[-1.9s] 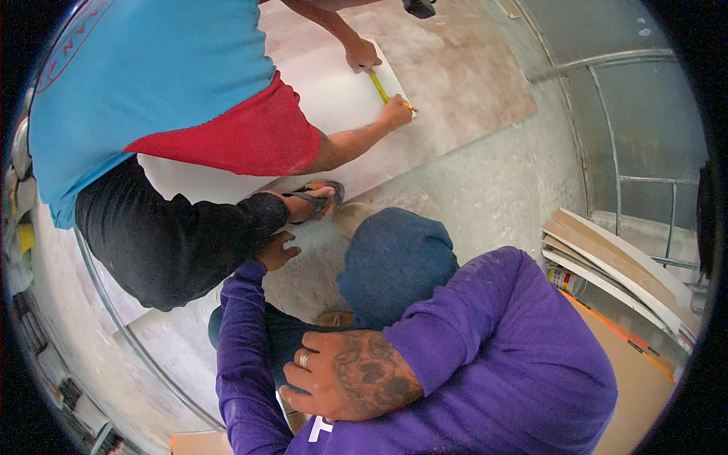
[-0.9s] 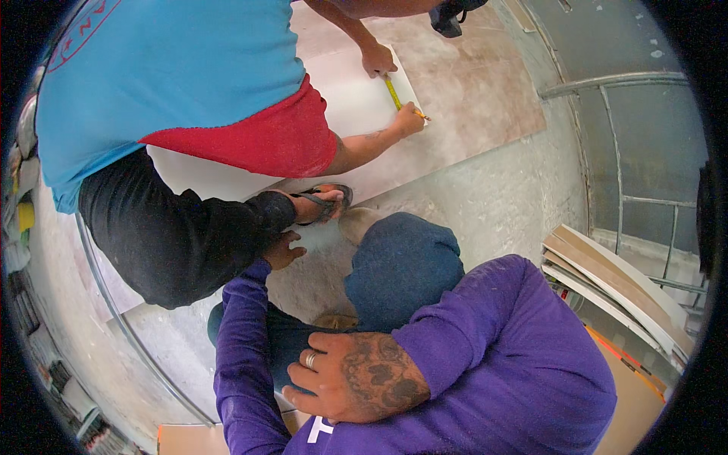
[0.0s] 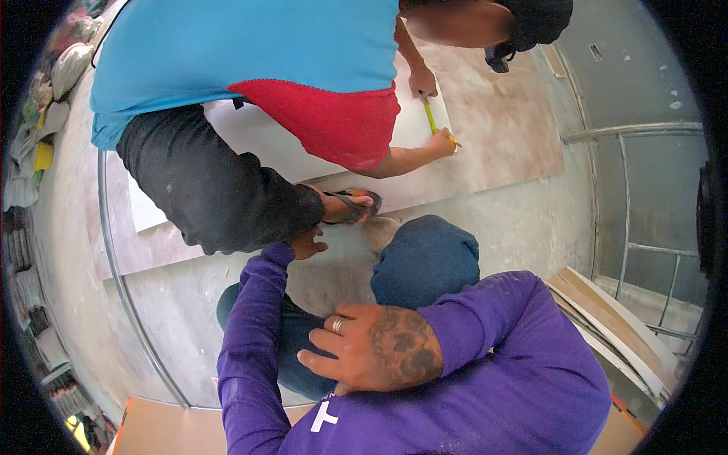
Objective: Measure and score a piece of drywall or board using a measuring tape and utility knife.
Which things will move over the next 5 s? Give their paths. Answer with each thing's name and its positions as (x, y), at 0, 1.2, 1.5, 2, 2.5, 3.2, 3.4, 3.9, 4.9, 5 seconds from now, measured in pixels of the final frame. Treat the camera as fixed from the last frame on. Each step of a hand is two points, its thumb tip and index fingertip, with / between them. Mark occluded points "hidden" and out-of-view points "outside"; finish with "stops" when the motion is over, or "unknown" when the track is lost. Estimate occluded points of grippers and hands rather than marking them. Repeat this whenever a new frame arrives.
left hand: (326, 249)/(317, 231) (324, 245)/(316, 232) (323, 245)/(314, 232) (322, 244)/(313, 230) (321, 243)/(312, 232) (324, 239)/(315, 228) (316, 235)/(307, 221) (131, 339)/(119, 321) (269, 241)/(257, 229) (263, 247)/(252, 235)
right hand: (347, 391)/(308, 354) (333, 385)/(297, 350) (325, 383)/(289, 349) (323, 381)/(287, 349) (328, 379)/(290, 347) (336, 376)/(294, 344) (329, 374)/(290, 342) (298, 331)/(274, 298) unknown

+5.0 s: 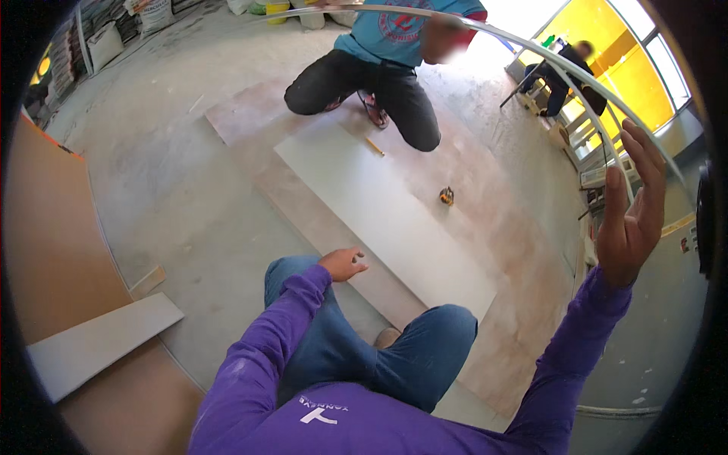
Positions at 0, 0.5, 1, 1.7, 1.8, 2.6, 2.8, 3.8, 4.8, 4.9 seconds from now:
long silver metal channel: (500, 32) (500, 32) (413, 223) (377, 217) (375, 217) (371, 231) (365, 231) (388, 208) stops
left hand: (367, 268)/(361, 256) (360, 269)/(354, 259) (359, 282)/(351, 270) (384, 296)/(369, 274) (389, 294)/(373, 273) (370, 261)/(349, 252) (372, 258)/(352, 248) (364, 264)/(348, 256) (370, 260)/(352, 252) (371, 261)/(352, 253)
right hand: (618, 171)/(629, 137) (527, 220)/(546, 191) (420, 277)/(434, 256) (423, 294)/(429, 280) (423, 294)/(428, 280) (422, 297)/(429, 283) (423, 298)/(429, 284) (397, 150)/(395, 138) (350, 168)/(353, 144) (342, 167)/(346, 143)

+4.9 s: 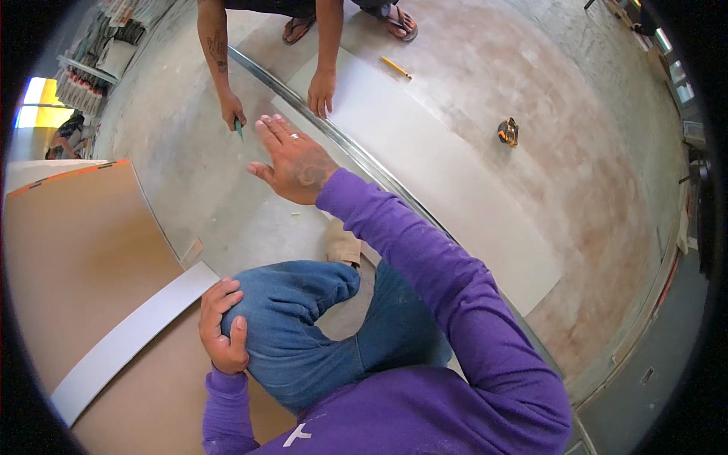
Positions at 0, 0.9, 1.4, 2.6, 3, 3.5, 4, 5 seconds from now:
left hand: (244, 317)/(240, 298) (279, 280)/(281, 262) (290, 349)/(288, 343) outside (531, 398)/(498, 391) unknown
right hand: (255, 167)/(268, 123) (421, 160)/(427, 161) (220, 74)/(235, 71) outside (606, 453)/(602, 452) unknown

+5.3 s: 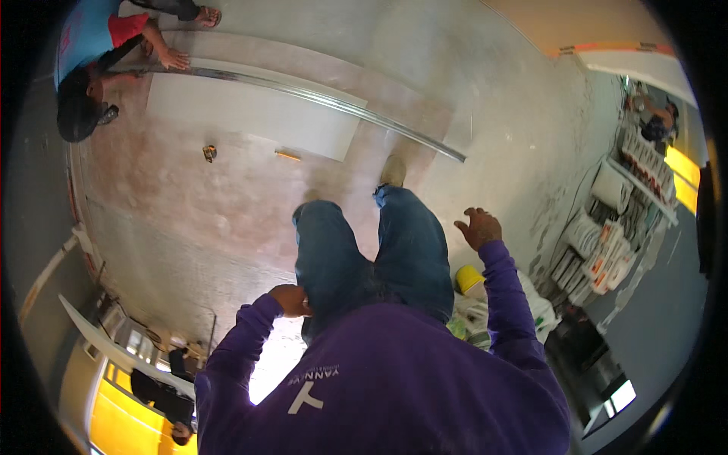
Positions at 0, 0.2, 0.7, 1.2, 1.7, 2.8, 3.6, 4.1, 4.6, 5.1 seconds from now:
long silver metal channel: (307, 94) (307, 94) (309, 102) (330, 103) (335, 107) (341, 108) (339, 108) (337, 107) (327, 105) (314, 102)
left hand: (305, 310)/(294, 307) (325, 238)/(320, 236) (324, 156)/(308, 136) stops
right hand: (450, 224)/(462, 218) (426, 175)/(432, 169) (362, 127)/(364, 112) (361, 122)/(364, 109) (360, 124)/(363, 110) (359, 122)/(363, 109) (359, 122)/(362, 109) (359, 123)/(362, 109) (357, 123)/(357, 115) (361, 122)/(358, 116)

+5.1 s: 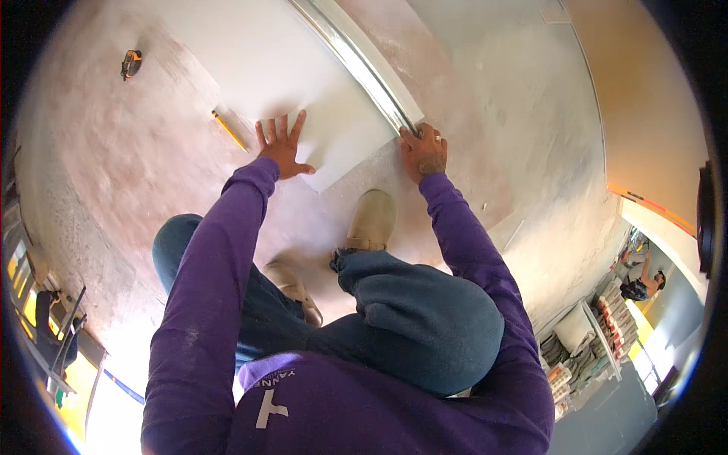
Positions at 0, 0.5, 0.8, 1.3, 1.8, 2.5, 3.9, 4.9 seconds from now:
long silver metal channel: (350, 57) (325, 22) (320, 14) stops
right hand: (404, 141)/(405, 129) (405, 135)/(420, 113) stops

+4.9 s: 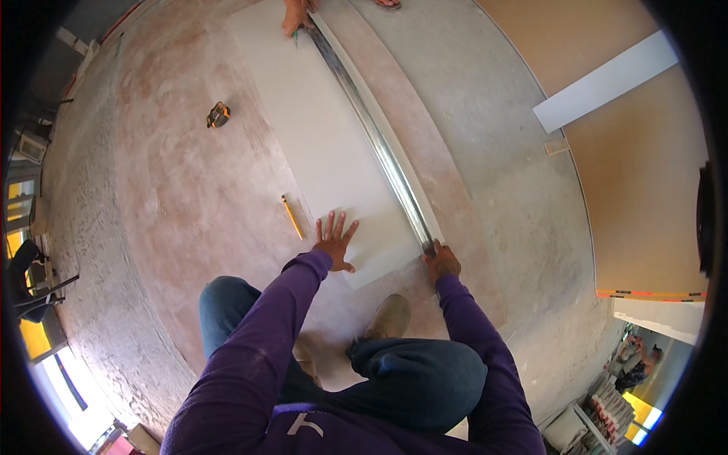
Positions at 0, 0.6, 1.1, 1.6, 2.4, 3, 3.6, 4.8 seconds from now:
long silver metal channel: (381, 146) (383, 147) (390, 165) (394, 174) (395, 171) (392, 169) (411, 209) (394, 174)

